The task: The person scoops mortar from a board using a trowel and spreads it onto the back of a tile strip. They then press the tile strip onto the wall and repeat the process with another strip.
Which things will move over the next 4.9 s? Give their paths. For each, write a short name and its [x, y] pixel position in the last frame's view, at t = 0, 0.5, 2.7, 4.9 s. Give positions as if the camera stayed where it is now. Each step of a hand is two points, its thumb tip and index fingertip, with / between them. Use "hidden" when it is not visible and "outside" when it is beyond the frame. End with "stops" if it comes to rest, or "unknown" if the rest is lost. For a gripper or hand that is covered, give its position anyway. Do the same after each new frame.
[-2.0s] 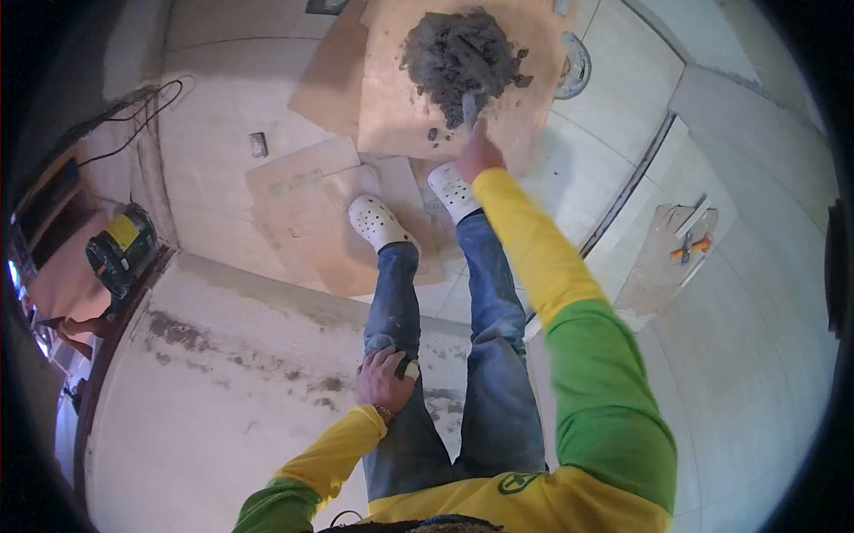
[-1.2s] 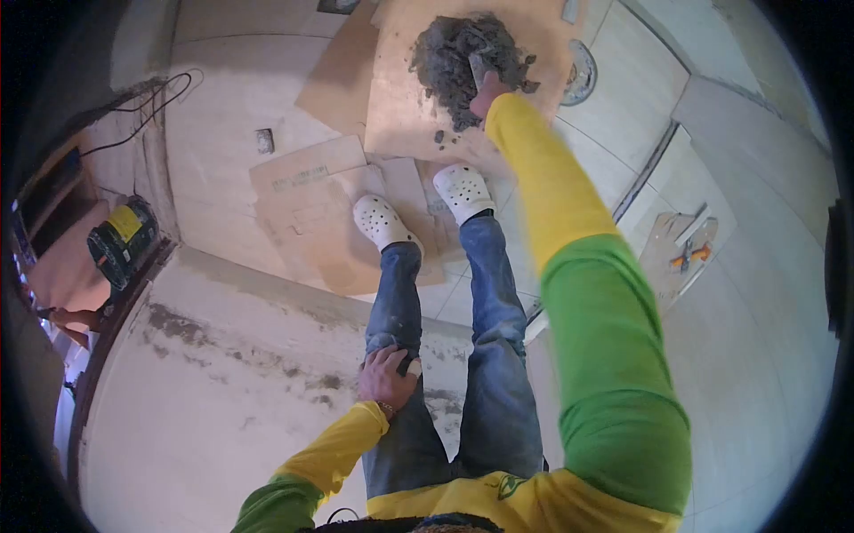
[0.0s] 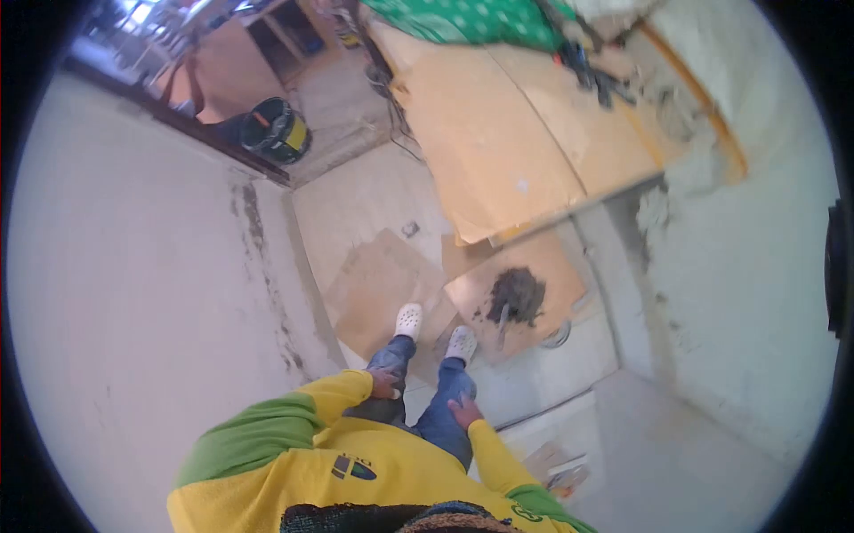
translucent plastic water container: hidden hidden [215, 82] [267, 100]
left hand: [398, 392]/[399, 375] [244, 289]/[256, 262] unknown
right hand: [450, 396]/[467, 384] [470, 364]/[476, 351] unknown

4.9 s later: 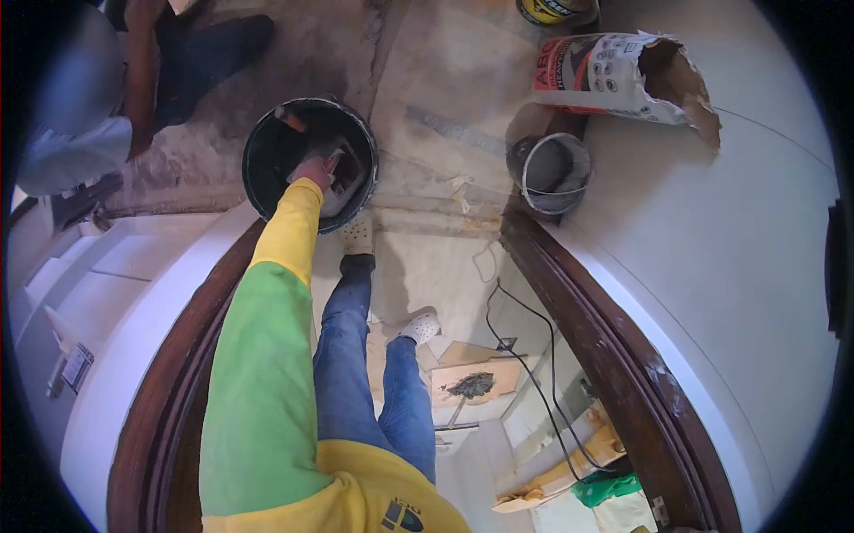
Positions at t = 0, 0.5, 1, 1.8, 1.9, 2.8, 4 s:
translucent plastic water container: [336, 173] [310, 187] [293, 302] [472, 513] [476, 507] [488, 480] [480, 431]
left hand: [331, 175]/[323, 164] [314, 192]/[310, 189] [300, 272]/[299, 272] [443, 468]/[445, 468] [451, 466]/[454, 467] [472, 462]/[473, 459] [474, 419]/[474, 416]

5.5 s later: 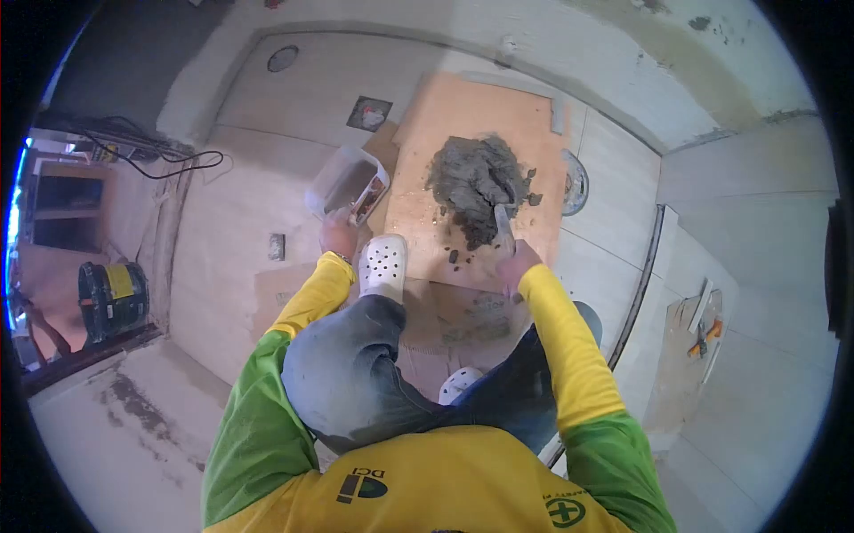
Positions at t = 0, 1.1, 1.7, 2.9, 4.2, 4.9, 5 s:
wooden-handled trowel: [503, 224] [478, 218] [449, 255] [507, 203] [498, 220] [500, 224] [491, 211]
translucent plastic water container: [348, 187] [364, 194] stops
left hand: [351, 215]/[351, 204] [386, 226]/[374, 213] [507, 426]/[521, 378] [503, 410]/[506, 358] [490, 413]/[488, 365] [472, 438]/[477, 394] [477, 447]/[490, 400]
right hand: [493, 263]/[510, 254] [478, 257]/[486, 245] [427, 285]/[427, 290] [501, 242]/[517, 230] [482, 241]/[481, 251] [482, 256]/[502, 245] [482, 241]/[496, 230]

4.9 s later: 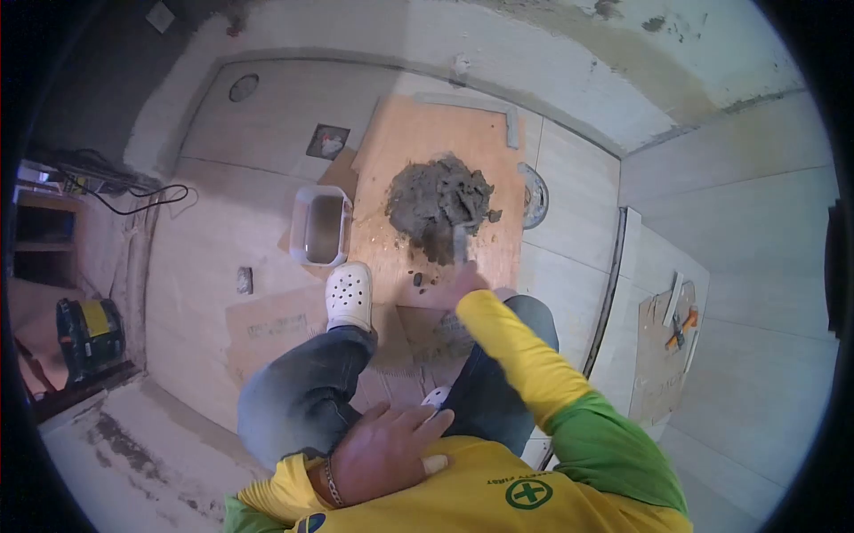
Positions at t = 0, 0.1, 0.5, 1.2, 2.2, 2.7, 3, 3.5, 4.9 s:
wooden-handled trowel: [460, 244] [452, 230] [520, 235] [471, 222] [411, 287] [430, 226] [432, 209] [426, 206] [466, 204]
left hand: [447, 457]/[446, 414] [452, 465]/[460, 419] [439, 470]/[449, 425] [427, 465]/[440, 418] [457, 466]/[470, 414] [447, 468]/[464, 417] [431, 462]/[446, 409] [424, 459]/[448, 408] [417, 456]/[426, 401]
right hand: [444, 277]/[463, 264] [444, 262]/[458, 250] [535, 277]/[533, 270] [479, 254]/[491, 248] [416, 324]/[427, 334] [434, 226]/[426, 247] [435, 201]/[422, 218] [425, 200]/[411, 218] [469, 201]/[455, 214]

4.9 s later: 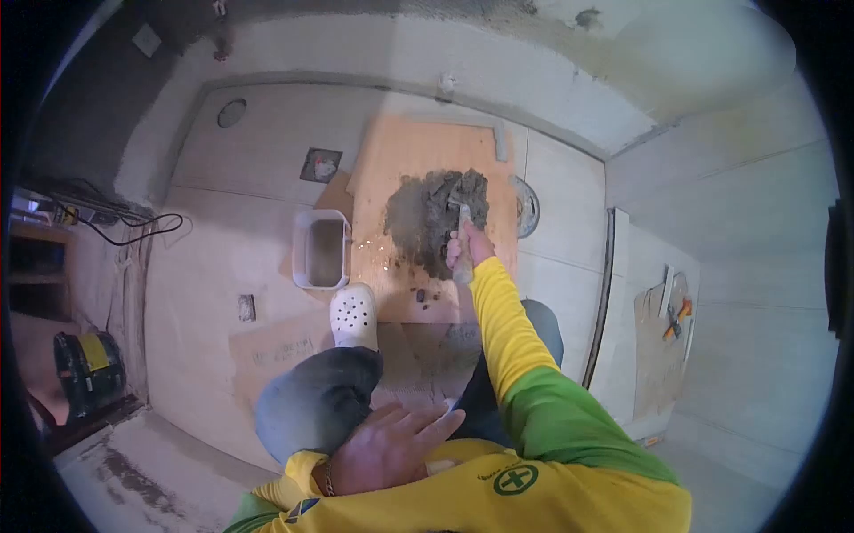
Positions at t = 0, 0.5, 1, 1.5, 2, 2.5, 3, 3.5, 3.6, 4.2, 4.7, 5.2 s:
wooden-handled trowel: [464, 220] [520, 217] [483, 223] [470, 245] [488, 269] [469, 226] [467, 244] [475, 289] [483, 299] [471, 260] [480, 247] [470, 303]
left hand: [454, 462]/[457, 410] [451, 465]/[451, 415] [444, 463]/[442, 414] [422, 431]/[405, 386] [452, 370]/[441, 328] [447, 392]/[438, 355] [475, 399]/[472, 362] [462, 401]/[458, 366] [460, 399]/[455, 363] [457, 418]/[452, 384] [463, 436]/[464, 411] [463, 437]/[462, 410]
right hand: [467, 216]/[455, 230] [529, 248]/[532, 241] [504, 258]/[496, 218] [492, 294]/[481, 245] [504, 318]/[501, 283] [467, 246]/[467, 238] [488, 274]/[481, 238] [491, 324]/[487, 297] [495, 345]/[492, 325] [472, 291]/[465, 269] [490, 283]/[497, 253] [530, 338]/[533, 326]

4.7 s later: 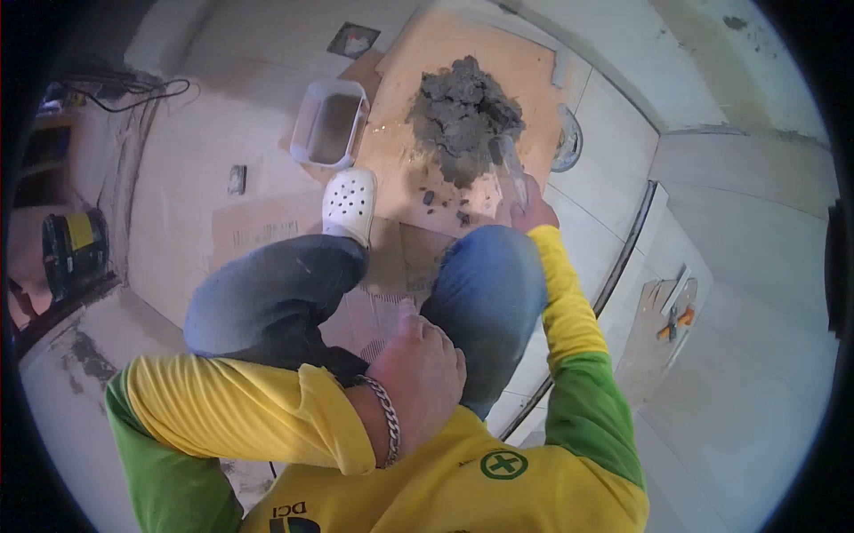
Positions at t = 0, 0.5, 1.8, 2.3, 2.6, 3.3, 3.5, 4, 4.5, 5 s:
wooden-handled trowel: [511, 163] [481, 223] [508, 131] [529, 139] [492, 100] [416, 159] [419, 141] [485, 133] [495, 158] [520, 132]
left hand: [434, 379]/[444, 346] [434, 380]/[443, 345] [436, 357]/[430, 330] [447, 370]/[448, 329] [446, 368]/[442, 332] [512, 352]/[513, 327] [522, 353]/[529, 326] [501, 347]/[499, 329] [490, 347]/[486, 326] [499, 366]/[498, 333]
right hand: [511, 205]/[528, 175] [534, 281]/[540, 269] [509, 152]/[517, 146] [558, 166]/[543, 135] [512, 136]/[505, 100] [416, 196]/[421, 195] [406, 153]/[410, 167] [492, 119]/[474, 129] [503, 155]/[489, 153] [515, 133]/[512, 120]

